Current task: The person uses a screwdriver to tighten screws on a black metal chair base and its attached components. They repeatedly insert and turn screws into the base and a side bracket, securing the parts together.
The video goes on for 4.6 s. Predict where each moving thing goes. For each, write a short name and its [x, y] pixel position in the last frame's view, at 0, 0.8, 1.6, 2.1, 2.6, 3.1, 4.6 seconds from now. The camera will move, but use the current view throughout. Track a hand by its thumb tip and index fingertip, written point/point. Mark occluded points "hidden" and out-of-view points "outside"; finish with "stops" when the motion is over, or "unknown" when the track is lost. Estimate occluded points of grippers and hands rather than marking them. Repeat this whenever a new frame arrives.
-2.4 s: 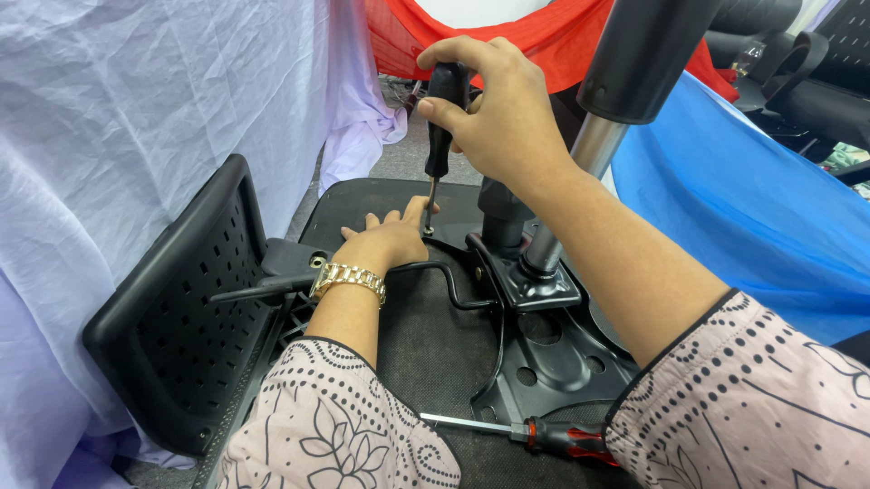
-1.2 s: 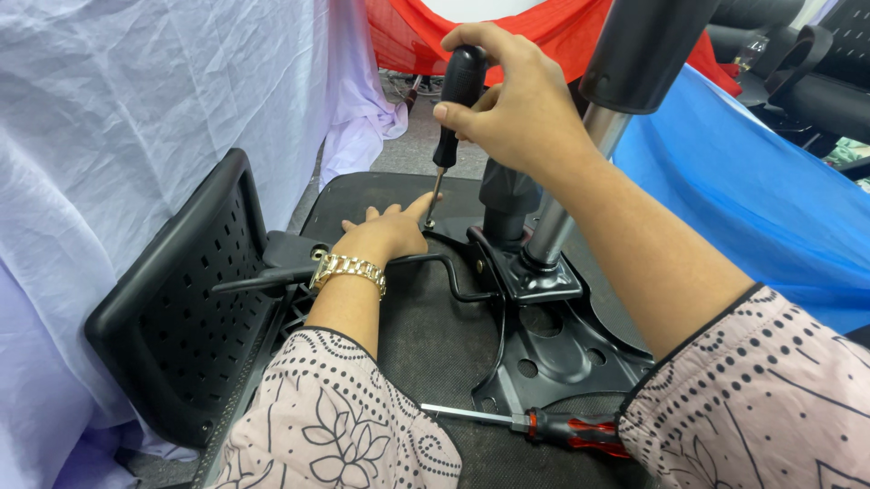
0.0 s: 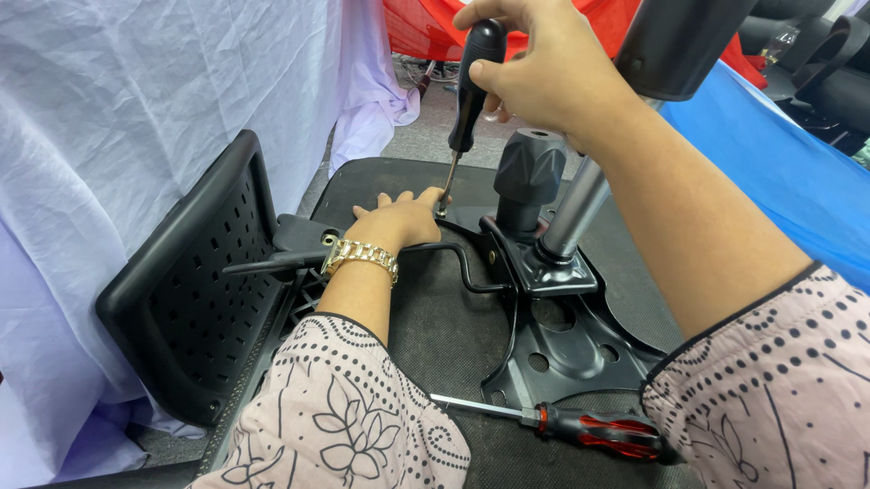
left hand: [432, 238]/[444, 195] [429, 234]/[438, 198] [450, 195]/[452, 188] [449, 181]/[451, 182] [464, 167]/[451, 185] [459, 166]/[449, 184] [449, 174]/[448, 179]
right hand: [473, 76]/[468, 20] [471, 69]/[468, 8] [453, 77]/[484, 31] [451, 72]/[498, 27] [453, 83]/[471, 34] [435, 64]/[480, 24] [433, 50]/[468, 12]

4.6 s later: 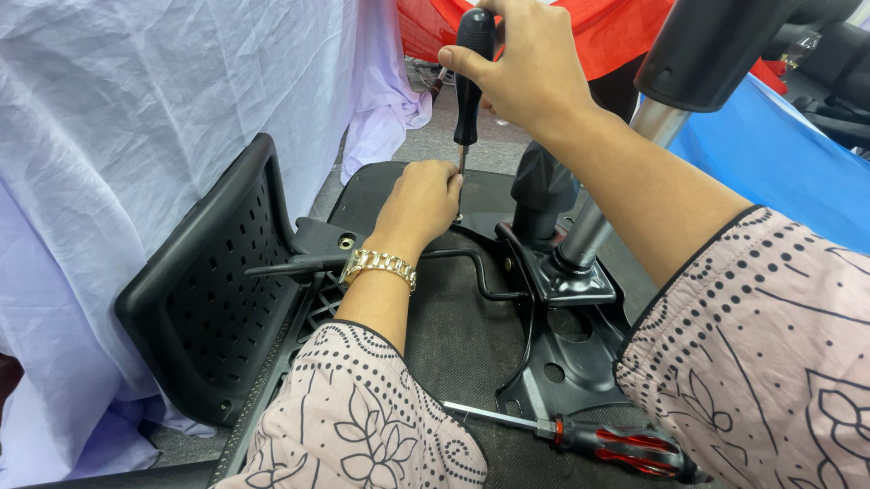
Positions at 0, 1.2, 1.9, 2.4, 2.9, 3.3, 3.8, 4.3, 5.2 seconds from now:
black-handled screwdriver: [468, 111] [463, 124] [477, 114] [470, 117] [472, 118] [470, 122] [467, 127] [477, 133] [493, 140]
left hand: [458, 178]/[456, 183] [461, 187]/[455, 192] [455, 215]/[452, 199] [450, 214]/[451, 199] [447, 210]/[453, 194] [440, 209]/[453, 192] [440, 192]/[458, 182] [448, 191]/[460, 180] [482, 184]/[466, 192]
right hand: [442, 57]/[476, 20] [456, 82]/[453, 38] [473, 74]/[466, 27] [459, 76]/[465, 22] [467, 76]/[469, 30] [466, 75]/[469, 31] [466, 85]/[470, 34] [468, 102]/[487, 44] [486, 104]/[505, 56]

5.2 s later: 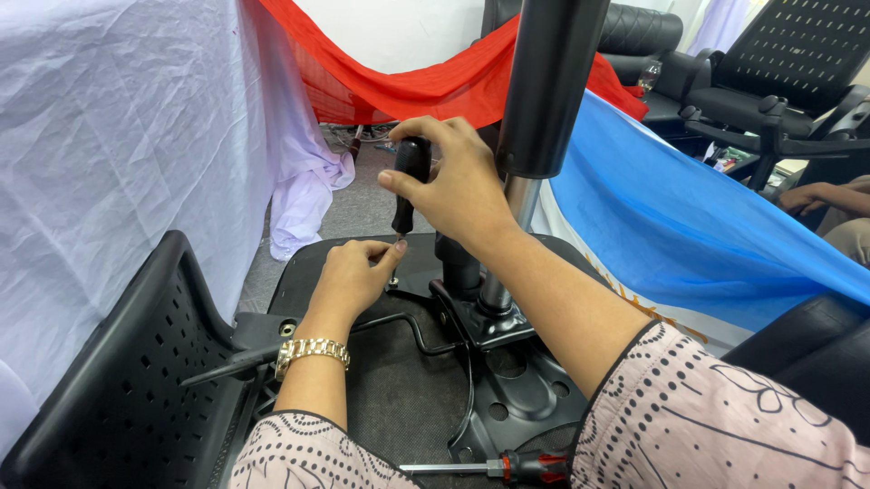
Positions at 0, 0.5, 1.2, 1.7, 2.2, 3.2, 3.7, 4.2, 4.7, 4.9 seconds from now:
left hand: [404, 246]/[393, 253] [407, 253]/[391, 253] [400, 264]/[390, 253] [398, 269]/[391, 254] [396, 280]/[395, 255] [393, 287]/[392, 260] [398, 243]/[395, 229] [396, 235]/[396, 238] [394, 251]/[392, 233] [389, 253]/[390, 232]
right hand: [389, 180]/[398, 138] [385, 175]/[395, 131] [397, 176]/[402, 121] [402, 172]/[408, 119] [410, 167]/[420, 117] [391, 172]/[399, 119] [389, 170]/[403, 116] [382, 163]/[396, 117] [389, 162]/[395, 119] [397, 160]/[391, 114]

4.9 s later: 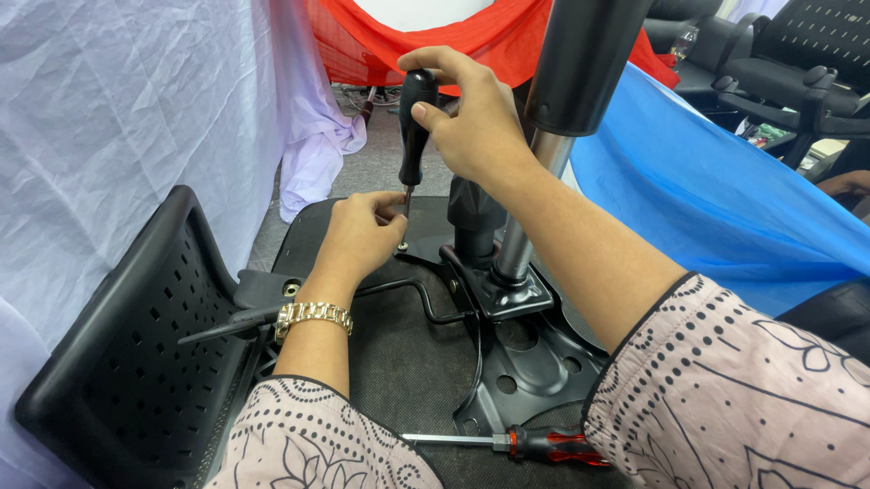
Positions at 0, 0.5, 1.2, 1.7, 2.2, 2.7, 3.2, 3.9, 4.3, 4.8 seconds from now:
left hand: [400, 217]/[402, 194] [401, 218]/[402, 198] [402, 221]/[401, 202] [402, 223]/[403, 198] [402, 223]/[404, 190] [406, 222]/[407, 192] [376, 220]/[402, 189] stops

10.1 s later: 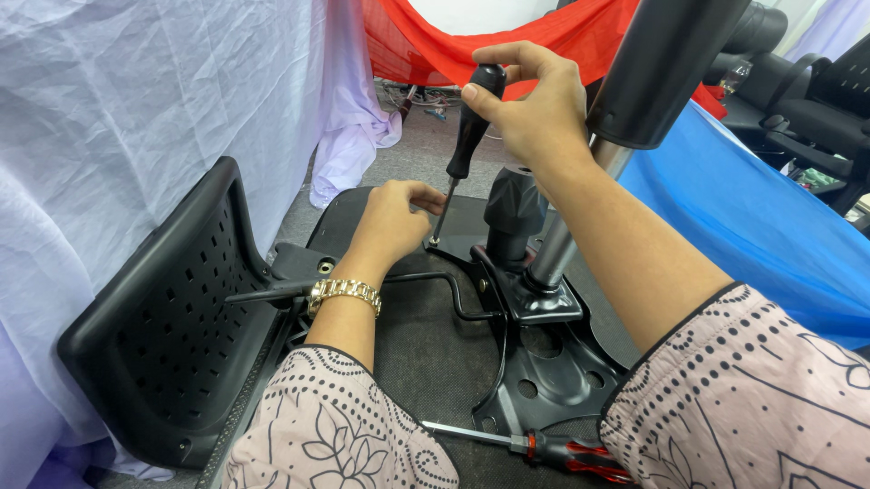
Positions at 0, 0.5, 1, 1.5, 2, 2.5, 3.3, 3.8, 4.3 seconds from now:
left hand: [416, 221]/[441, 200] [416, 218]/[439, 198] [413, 216]/[435, 196] [416, 216]/[437, 196] [421, 221]/[444, 185] stops
right hand: [466, 98]/[480, 59] [456, 93]/[494, 67] [458, 99]/[483, 56] [456, 95]/[481, 61] [469, 92]/[490, 62] [468, 99]/[481, 59] [466, 102]/[479, 61] [470, 100]/[484, 54] [454, 127]/[471, 60]

